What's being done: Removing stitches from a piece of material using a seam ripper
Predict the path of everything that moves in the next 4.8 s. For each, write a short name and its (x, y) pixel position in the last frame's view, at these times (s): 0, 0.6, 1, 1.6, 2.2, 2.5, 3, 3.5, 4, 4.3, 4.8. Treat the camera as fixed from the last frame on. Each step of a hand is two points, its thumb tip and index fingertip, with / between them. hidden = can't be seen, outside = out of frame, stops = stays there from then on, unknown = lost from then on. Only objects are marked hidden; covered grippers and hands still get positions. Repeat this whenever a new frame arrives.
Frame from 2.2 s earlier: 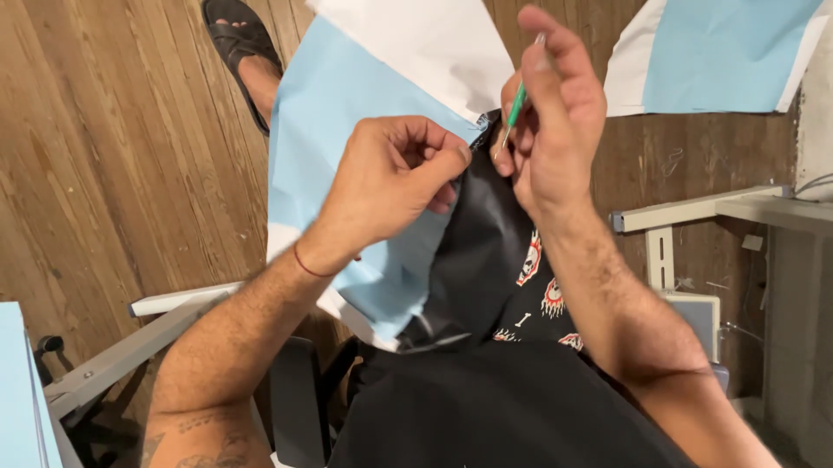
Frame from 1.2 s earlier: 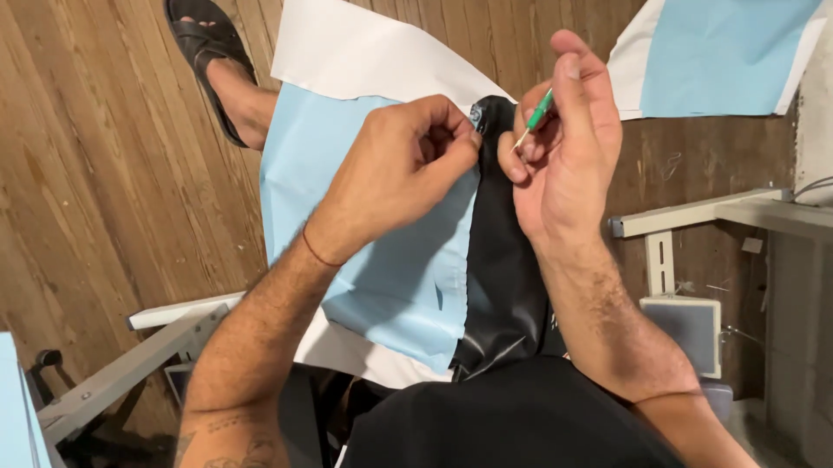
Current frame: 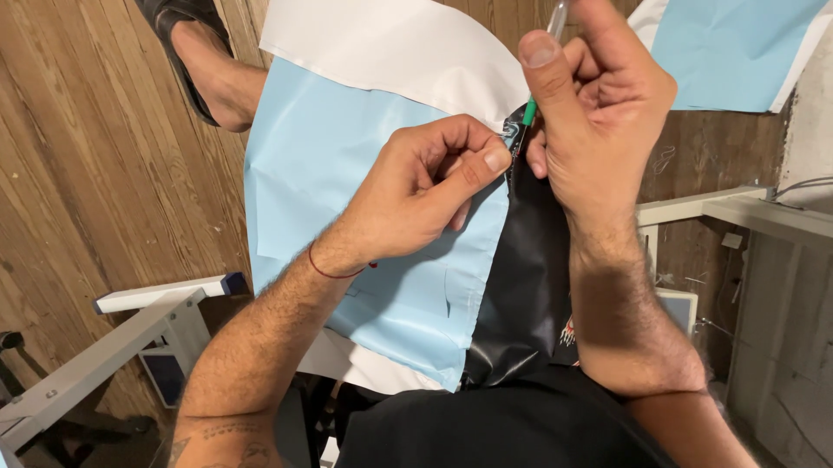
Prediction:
green seam ripper: (534, 101) (523, 110) (520, 123) (540, 113) (539, 116) (525, 125) (520, 136) (585, 100) (532, 125) (543, 127) (560, 133)
blue, white and black sewn material: (397, 195) (401, 201) (402, 202) (396, 206) (396, 205) (388, 200) (382, 204) (385, 209) (386, 222) (390, 218) (396, 214)
left hand: (502, 155)/(496, 177) (505, 158)/(498, 180) (506, 162)/(500, 179) (504, 159)/(499, 181) (503, 159)/(500, 178) (503, 159)/(500, 178) (501, 157)/(495, 178) (516, 199)/(486, 200) (493, 191)/(495, 208) (498, 192)/(500, 208) (507, 191)/(503, 206)
right hand: (533, 37)/outside (509, 49)/(517, 1) (499, 63)/(498, 27) (562, 53)/outside (547, 54)/outside (511, 60)/(540, 7) (506, 68)/(529, 29) (619, 46)/outside (540, 68)/(566, 24) (555, 71)/(580, 32) (585, 79)/(620, 45)

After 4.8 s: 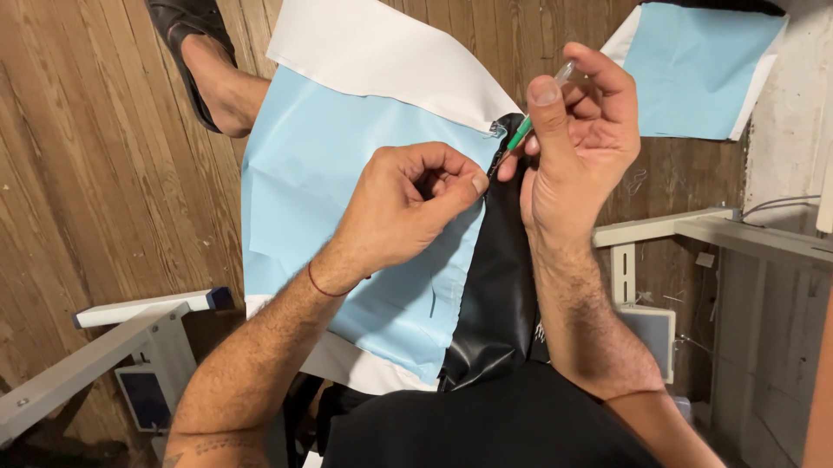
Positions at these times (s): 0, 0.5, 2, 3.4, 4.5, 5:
green seam ripper: (525, 127) (511, 124) (554, 113) (525, 129) (516, 124) (503, 127)
left hand: (481, 179)/(478, 193) (482, 177)/(477, 192) (479, 184)/(479, 200) (479, 184)/(476, 198) (502, 138)/(509, 117) (490, 124)/(485, 127)
right hand: (542, 79)/(571, 54) (512, 77)/(534, 47) (569, 75)/(582, 41) (551, 90)/(556, 63) (532, 81)/(541, 58) (517, 80)/(521, 63)

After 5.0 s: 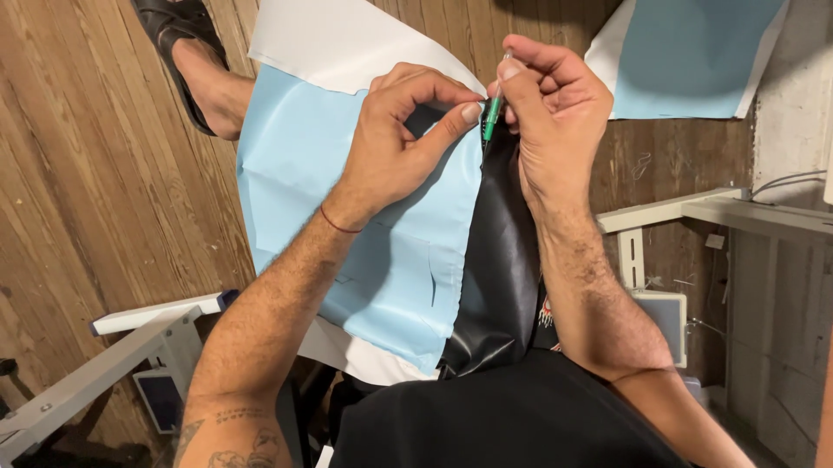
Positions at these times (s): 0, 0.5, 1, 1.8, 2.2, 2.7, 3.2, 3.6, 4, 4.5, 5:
green seam ripper: (495, 110) (520, 120) (497, 106) (492, 121) (529, 110) (545, 177) (614, 94) (480, 227) (537, 334) outside outside
blue, white and black sewn material: (381, 192) (393, 195) (393, 190) (391, 189) (393, 182) (353, 163) (345, 185) (347, 199) (342, 343) outside outside
left hand: (480, 108)/(476, 111) (477, 109)/(462, 116) (470, 163)/(472, 170) (472, 151)/(476, 135) (483, 193)/(457, 148) (458, 246)/(492, 168) (451, 245)/(441, 181) (434, 226)/(440, 204) (438, 420)/(415, 390) outside outside
right hand: (506, 62)/(510, 45) (533, 58)/(529, 44) (524, 45)/(526, 22) (504, 64)/(505, 52) (545, 55)/(543, 45) (577, 152)/(570, 135) (619, 155)/(596, 120) (435, 236)/(441, 205) (464, 334)/(470, 338) outside outside

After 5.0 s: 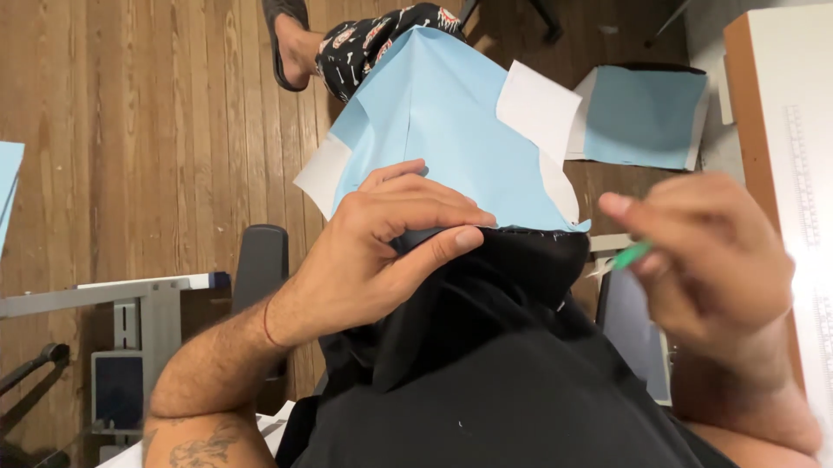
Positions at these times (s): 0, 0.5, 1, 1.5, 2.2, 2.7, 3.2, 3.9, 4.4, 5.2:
green seam ripper: (634, 254) (582, 238) (571, 233) (550, 236) (519, 245) (541, 170) (538, 121) outside (431, 73) (459, 3)
blue, white and black sewn material: (442, 189) (442, 190) (439, 191) (435, 196) (427, 192) (432, 178) (435, 148) (397, 24) outside (373, 0)
left hand: (477, 238)/(493, 231) (482, 242)/(496, 230) (484, 239)/(498, 227) (487, 256)/(493, 241) (510, 268)/(503, 256) (491, 258)/(481, 220) (442, 235)/(435, 214) (363, 54)/outside (399, 48)/(406, 10) (423, 16)/(419, 1)
right hand: (639, 236)/(614, 202) (608, 227)/(601, 227) (599, 212)/(592, 226) (567, 222)/(572, 228) (535, 242)/(542, 239) (558, 200)/(571, 171) (547, 147)/(557, 111) outside (445, 62)/(439, 65) outside

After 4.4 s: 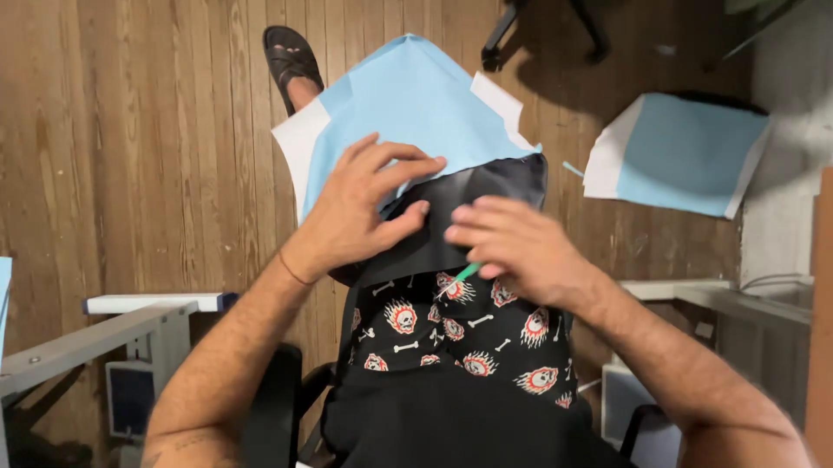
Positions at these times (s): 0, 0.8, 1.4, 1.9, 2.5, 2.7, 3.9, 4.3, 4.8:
green seam ripper: (469, 270) (509, 176) (508, 183) (485, 179) (514, 153) (513, 150) (516, 175) (499, 180) (489, 181)
blue, white and black sewn material: (419, 149) (402, 155) (397, 153) (391, 158) (402, 160) (403, 158) (401, 160) (396, 162) (393, 164)
left hand: (429, 207)/(441, 164) (463, 185)/(458, 157) (475, 218)/(461, 166) (475, 220)/(458, 154) (463, 205)/(464, 179) (456, 196)/(459, 180) (461, 190)/(463, 183) (460, 191)/(462, 184) (458, 197)/(465, 186)
right hand: (488, 267)/(479, 254) (521, 174)/(515, 162) (526, 191)/(517, 183) (466, 177)/(472, 177) (487, 174)/(495, 185) (486, 170)/(491, 182) (529, 170)/(530, 163) (510, 178)/(514, 169) (499, 179)/(503, 171)

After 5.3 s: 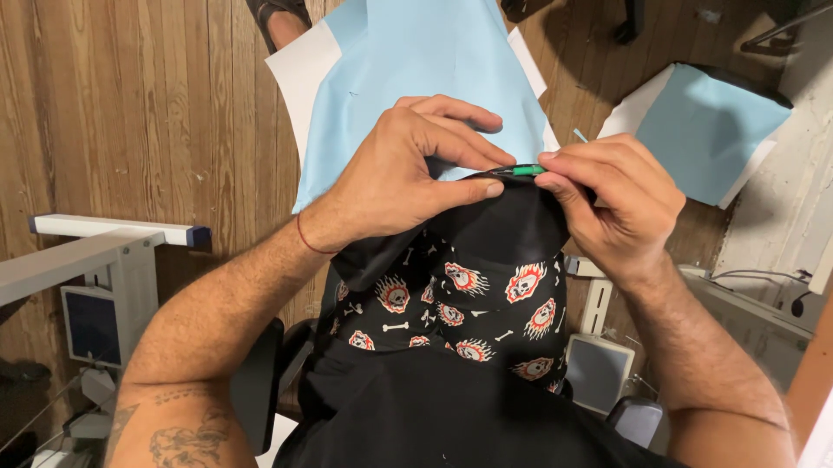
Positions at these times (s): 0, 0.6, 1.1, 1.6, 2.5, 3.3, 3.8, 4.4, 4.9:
green seam ripper: (528, 170) (531, 174) (566, 175) (502, 266) (541, 172) (521, 164) (510, 171) (492, 178) (502, 261)
blue, white and black sewn material: (429, 127) (427, 124) (433, 129) (436, 128) (435, 150) (427, 146) (415, 151) (414, 153) (416, 143)
left hand: (504, 189)/(514, 173) (502, 189)/(512, 176) (507, 193)/(517, 170) (461, 183)/(465, 172) (477, 166)/(469, 179) (483, 195)/(480, 158) (496, 215)/(491, 150) (501, 221)/(499, 150) (458, 186)/(463, 172)
right hand: (540, 172)/(548, 162) (550, 170)/(549, 165) (578, 171)/(575, 164) (520, 269)/(506, 250) (585, 163)/(560, 162) (554, 155)/(533, 155) (549, 156)/(526, 158) (525, 173)/(509, 171) (517, 256)/(501, 232)

